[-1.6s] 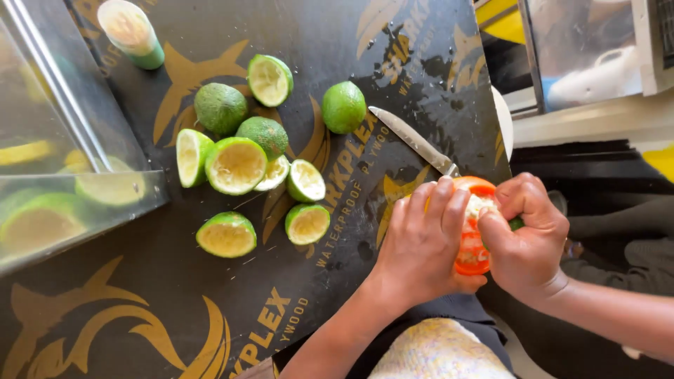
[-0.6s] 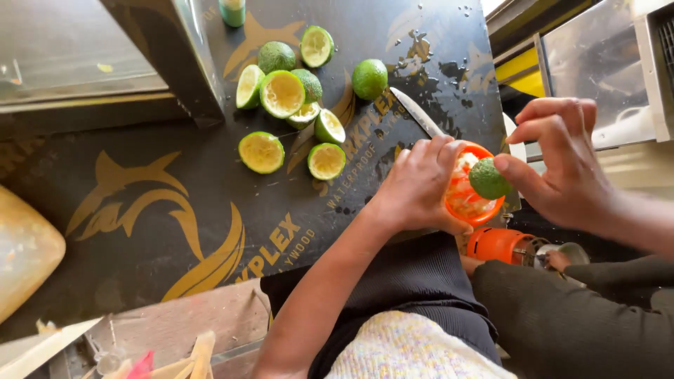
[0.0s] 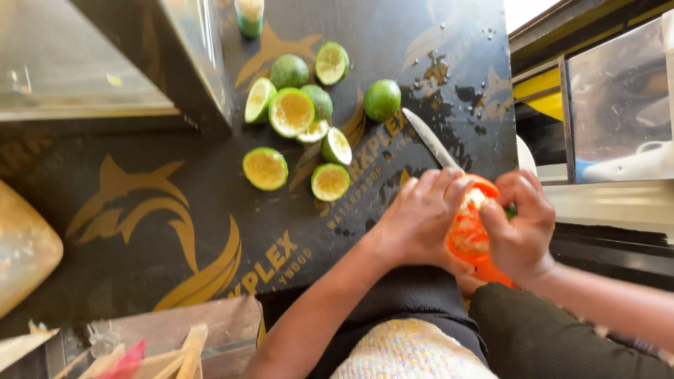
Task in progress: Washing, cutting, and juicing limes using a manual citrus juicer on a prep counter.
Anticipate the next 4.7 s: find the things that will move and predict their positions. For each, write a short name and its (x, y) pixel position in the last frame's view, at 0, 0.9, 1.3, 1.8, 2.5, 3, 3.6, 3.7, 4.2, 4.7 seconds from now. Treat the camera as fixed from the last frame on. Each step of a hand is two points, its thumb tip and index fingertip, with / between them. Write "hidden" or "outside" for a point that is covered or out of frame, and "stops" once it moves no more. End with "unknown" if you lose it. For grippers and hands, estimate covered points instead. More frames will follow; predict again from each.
orange citrus juicer: (472, 221) (472, 225) (473, 222) (477, 227) (475, 226) (473, 228) (475, 228) (473, 225) (481, 228) (492, 235)
green lime half: (510, 211) (507, 225) (502, 228) (496, 231) (499, 236) (501, 241) (502, 234) (504, 233) (510, 225) (561, 233)
left hand: (469, 273)/(468, 180) (467, 281)/(472, 188) (467, 281)/(471, 185) (458, 277)/(469, 189) (473, 282)/(476, 188) (464, 284)/(474, 194) (463, 285)/(475, 193) (464, 278)/(477, 189) (468, 277)/(481, 190) (479, 279)/(487, 191)
right hand: (490, 203)/(502, 215) (493, 207)/(500, 225) (490, 250)/(500, 246) (495, 203)/(504, 202) (499, 258)/(494, 251) (481, 225)/(493, 232) (485, 213)/(496, 227) (485, 254)/(505, 250) (494, 209)/(503, 220) (577, 202)/(562, 215)

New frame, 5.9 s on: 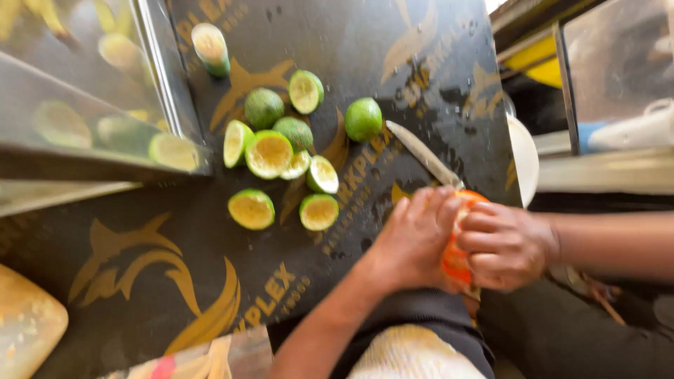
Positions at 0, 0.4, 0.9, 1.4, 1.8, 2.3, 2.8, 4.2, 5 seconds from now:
orange citrus juicer: (460, 238) (464, 235) (466, 240) (467, 239) (460, 239) (462, 235) (474, 234) (474, 240) (461, 236)
green lime half: hidden (497, 237) (487, 241) (488, 245) (489, 248) (491, 252) (503, 240) (496, 242) hidden
right hand: (472, 275)/(482, 264) (480, 220)/(490, 234) (513, 254)/(490, 261) (471, 237)/(486, 244) (485, 295)/(493, 275) (465, 235)/(481, 245) (481, 223)/(501, 235) (489, 232)/(493, 215) (464, 248)/(481, 248)

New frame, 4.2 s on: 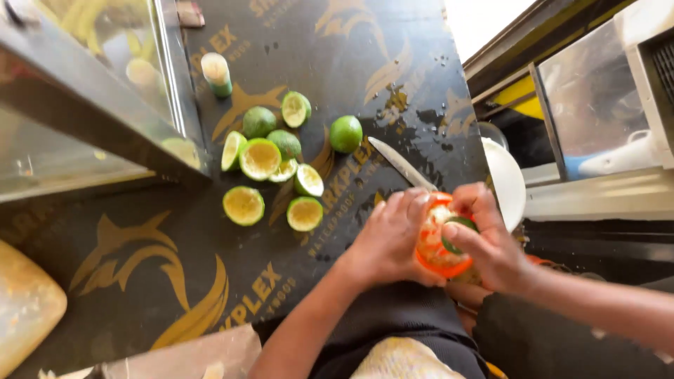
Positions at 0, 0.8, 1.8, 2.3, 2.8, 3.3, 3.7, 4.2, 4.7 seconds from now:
orange citrus juicer: (441, 236) (431, 234) (430, 234) (442, 235) (438, 229) (434, 242) (437, 234) (442, 235) (452, 227)
green lime half: (458, 234) hidden hidden (469, 234) (459, 232) (460, 236) (462, 239) (463, 243) (480, 189)
left hand: (436, 285)/(428, 200) (439, 279)/(428, 198) (439, 285)/(428, 195) (445, 284)/(439, 199) (439, 280)/(436, 194) (438, 276)/(440, 197) (427, 279)/(445, 201) (437, 281)/(446, 200) (437, 273)/(446, 191)
right hand: (451, 224)/(456, 211) (429, 238)/(445, 240) (427, 228)/(439, 233) (450, 216)/(458, 230) (445, 213)/(456, 228) (438, 231)/(457, 242) (448, 263)/(459, 260) (434, 223)/(458, 237) (486, 172)/(480, 180)

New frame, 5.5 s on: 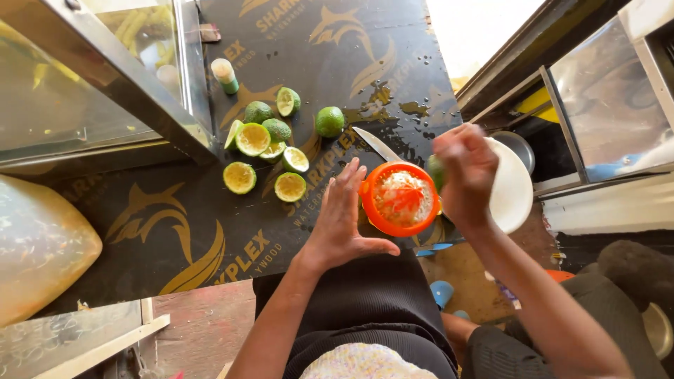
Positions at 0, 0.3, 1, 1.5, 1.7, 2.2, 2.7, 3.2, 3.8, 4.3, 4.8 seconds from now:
green lime half: (437, 172) (401, 198) (323, 129) (279, 122) (271, 112) (283, 112) stops
steel kitchen knife: (379, 147) (379, 147) (379, 147) (379, 147) (379, 147) (379, 147) (379, 147) (407, 164) (433, 174) (445, 169) (414, 135)
green lime: (330, 122) (330, 122) (330, 122) (330, 122) (330, 122) (330, 122) (330, 122) (382, 132) (400, 138) (391, 134) (393, 137)
left hand: (400, 257)/(365, 167) (405, 244)/(381, 159) (370, 181)/(305, 126) (296, 131)/(270, 100) (283, 124)/(255, 99) (350, 144)/(330, 108) (344, 140)/(334, 109) (385, 148)/(378, 121) (398, 159)/(391, 124) (394, 149)/(389, 124) (398, 152)/(390, 133)
right hand: (444, 141)/(442, 157) (388, 185)/(401, 196) (306, 110)/(310, 121) (356, 106)/(360, 111) (417, 129)/(418, 136) (440, 145)/(439, 152) (460, 184)/(461, 186) (425, 206)/(430, 184) (456, 208)/(451, 186) (474, 206)/(467, 185) (423, 164)/(424, 141)

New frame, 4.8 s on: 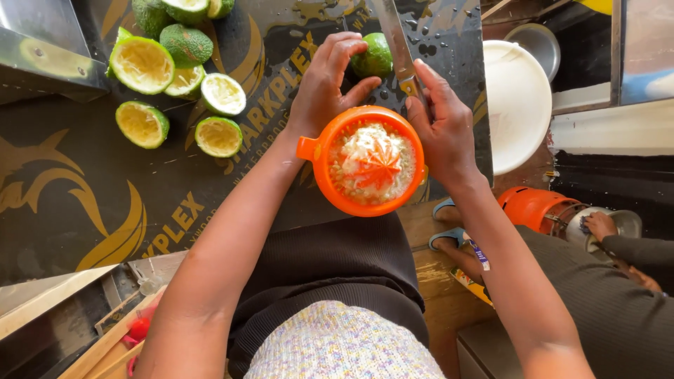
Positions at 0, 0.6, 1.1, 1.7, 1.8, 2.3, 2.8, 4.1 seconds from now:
steel kitchen knife: (401, 58) (396, 62) (391, 57) (384, 45) (388, 53) (378, 37) (380, 48) (385, 74)
left hand: (379, 79)/(366, 48) (382, 73)/(369, 34) (380, 71)/(366, 40) (381, 76)/(367, 46) stops
right hand: (412, 101)/(419, 64) (422, 118)/(423, 83) (421, 120)/(419, 84) (416, 114)/(413, 79) (430, 129)/(425, 96) (410, 103)/(404, 66) (405, 108)/(397, 66) (406, 143)/(407, 92)

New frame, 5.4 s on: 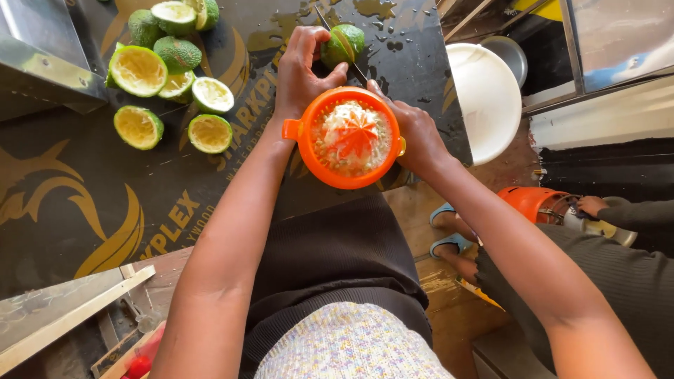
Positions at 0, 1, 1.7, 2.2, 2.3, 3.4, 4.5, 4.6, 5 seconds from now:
orange citrus juicer: (348, 138) (348, 138) (348, 138) (348, 138) (348, 138) (358, 135) stops
steel kitchen knife: (353, 63) (353, 66) (350, 67) (324, 60) stops
green lime: (341, 46) (342, 47) (322, 55) (294, 72) (335, 114) (429, 172) (359, 123) (357, 133) (346, 120)
left hand: (345, 66)/(329, 41) (342, 67)/(328, 31) (334, 73)/(312, 43) (310, 110)/(260, 52) (347, 154)/(299, 90) (373, 204)/(334, 89) (376, 196)/(328, 90) (376, 193)/(327, 90) (371, 199)/(314, 91)
right hand: (375, 127)/(374, 80) (377, 137)/(373, 84) (381, 130)/(373, 85) (434, 86)/(428, 72) (452, 84)/(447, 68) (458, 115)/(419, 142) (356, 87)/(363, 101) (347, 97)/(367, 104) (338, 135)/(348, 131)

